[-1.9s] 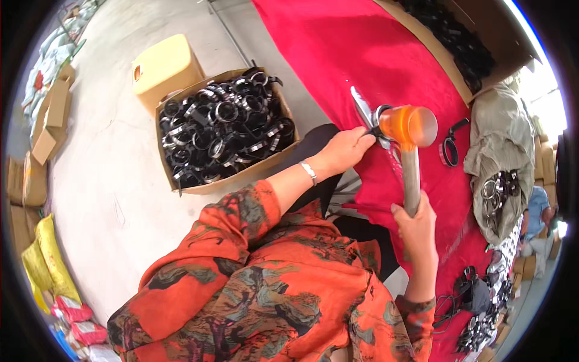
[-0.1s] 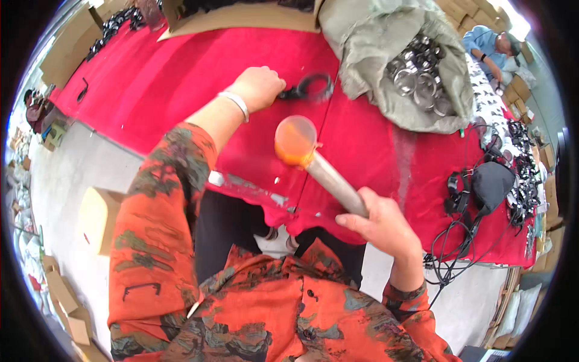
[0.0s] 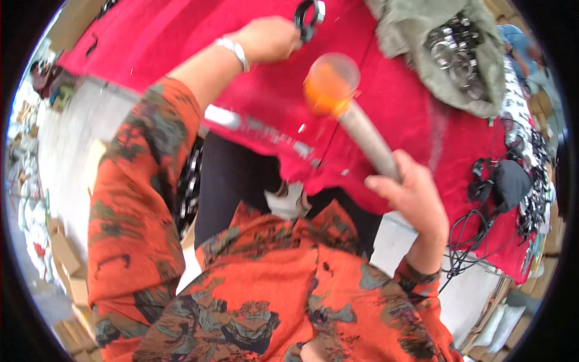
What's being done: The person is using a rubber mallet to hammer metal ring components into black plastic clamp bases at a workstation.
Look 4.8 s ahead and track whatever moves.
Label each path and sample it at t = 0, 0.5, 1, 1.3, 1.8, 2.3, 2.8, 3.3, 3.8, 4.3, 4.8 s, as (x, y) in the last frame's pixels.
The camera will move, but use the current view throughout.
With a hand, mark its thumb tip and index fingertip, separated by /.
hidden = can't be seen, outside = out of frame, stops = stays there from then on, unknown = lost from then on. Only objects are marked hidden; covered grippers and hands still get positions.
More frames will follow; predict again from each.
orange rubber mallet: (349, 116) (367, 113) (297, 95) (304, 96) (245, 82) (259, 64) (271, 44) (286, 54) (285, 106) (251, 90) (219, 49)
black clamp with metal ring: (308, 21) (217, 101) (213, 112) (216, 103) (219, 101) (222, 103) (221, 102) (219, 101) (217, 102) (215, 105) (222, 101)
left hand: (294, 46)/(286, 44) (202, 116)/(216, 121) (211, 136)/(220, 145) (219, 125)/(226, 138) (222, 122)/(228, 134) (223, 127)/(227, 140) (219, 124)/(225, 137) (217, 126)/(223, 139) (221, 121)/(227, 134) stops
right hand: (370, 181)/(391, 174) (376, 174)/(387, 169) (298, 192)/(324, 181) (290, 193)/(321, 181) (255, 163)/(285, 145) (263, 107)/(295, 113) (275, 83)/(304, 97) (285, 123)/(307, 138) (287, 158)/(300, 166) (265, 169)/(297, 154) (227, 113)/(261, 100)

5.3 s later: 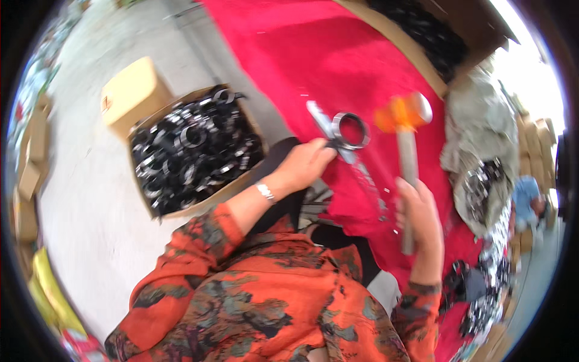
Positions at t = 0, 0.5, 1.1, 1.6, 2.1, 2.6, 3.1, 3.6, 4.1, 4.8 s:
orange rubber mallet: (406, 145) (421, 183) (406, 185) (438, 171) (444, 182) stops
black clamp with metal ring: (346, 134) (176, 150) hidden hidden hidden hidden hidden hidden hidden hidden
left hand: (332, 150)/(323, 156) (184, 168)/(180, 174) (166, 151)/(157, 136) (194, 116)/(194, 114) (362, 126)/(371, 117) (379, 168)/(385, 147) (376, 168)/(382, 142) (365, 175)/(372, 148) (356, 187)/(369, 146) (393, 218)/(408, 200)
right hand: (401, 181)/(402, 193) (423, 216)/(435, 215) (411, 217)/(424, 219) (442, 200)/(452, 198) (416, 223)/(425, 223) (416, 232)/(426, 229) (413, 233)/(423, 228) (408, 234)/(419, 227) (405, 228)/(404, 224) (395, 268)/(388, 266)

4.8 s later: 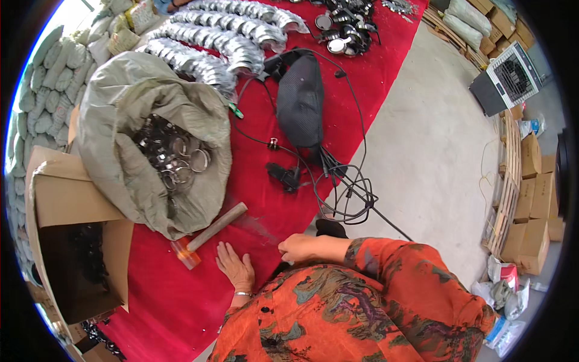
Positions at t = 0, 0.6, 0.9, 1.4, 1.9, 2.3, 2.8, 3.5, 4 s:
right hand: (284, 259)/(284, 254) (299, 227)/(301, 222) (269, 203)/(271, 197) (294, 151)/(290, 136) (301, 155)/(293, 138) (302, 156)/(295, 141) (317, 132)/(317, 108) (322, 140)/(320, 114) (318, 140)/(323, 138)

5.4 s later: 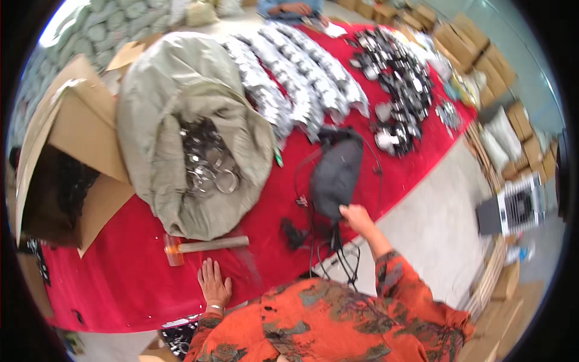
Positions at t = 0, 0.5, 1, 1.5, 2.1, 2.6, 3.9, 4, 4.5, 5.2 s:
black waist bag with cables: (336, 176) (340, 179) (338, 178) (338, 183) (341, 194) (344, 189) (342, 188) (340, 186) (339, 178) (361, 165)
small black strap mount: (293, 233) (293, 233) (293, 233) (293, 233) (293, 233) (293, 233) (293, 233) (293, 233) (293, 233) (314, 226)
left hand: (229, 280)/(215, 262) (225, 282)/(212, 264) (228, 281)/(213, 263) (227, 283)/(213, 265) (226, 283)/(212, 264) (225, 280)/(211, 262) (220, 274)/(207, 259) (218, 273)/(204, 259) (266, 257)/(258, 247) (312, 237)/(310, 236)
right hand: (341, 215)/(343, 214) (349, 211)/(352, 215) (345, 185)/(348, 187) (346, 200)/(348, 209) (354, 204)/(355, 217) (358, 199)/(355, 211) (339, 216)/(351, 215) (338, 217)/(349, 216) (352, 201)/(346, 205) (380, 179)/(377, 179)

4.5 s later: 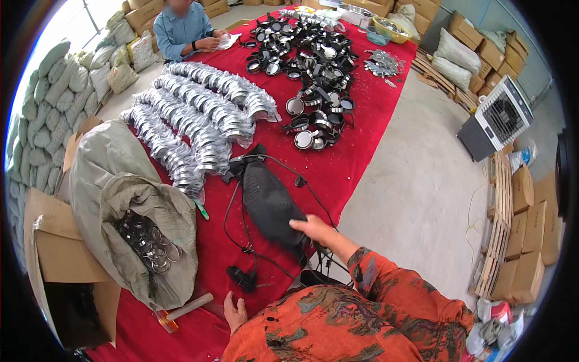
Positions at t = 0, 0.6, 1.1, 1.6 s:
black waist bag with cables: (271, 204) (288, 181) (287, 178) (278, 169)
small black strap mount: (242, 277) (264, 261) (268, 229) (282, 200)
left hand: (239, 300)/(229, 293) (268, 270)/(269, 269) (278, 230)/(279, 231) (325, 161)/(305, 132)
right hand: (290, 223)/(291, 225) (312, 187)/(313, 185) (334, 178)/(329, 174) (355, 134)/(351, 108)

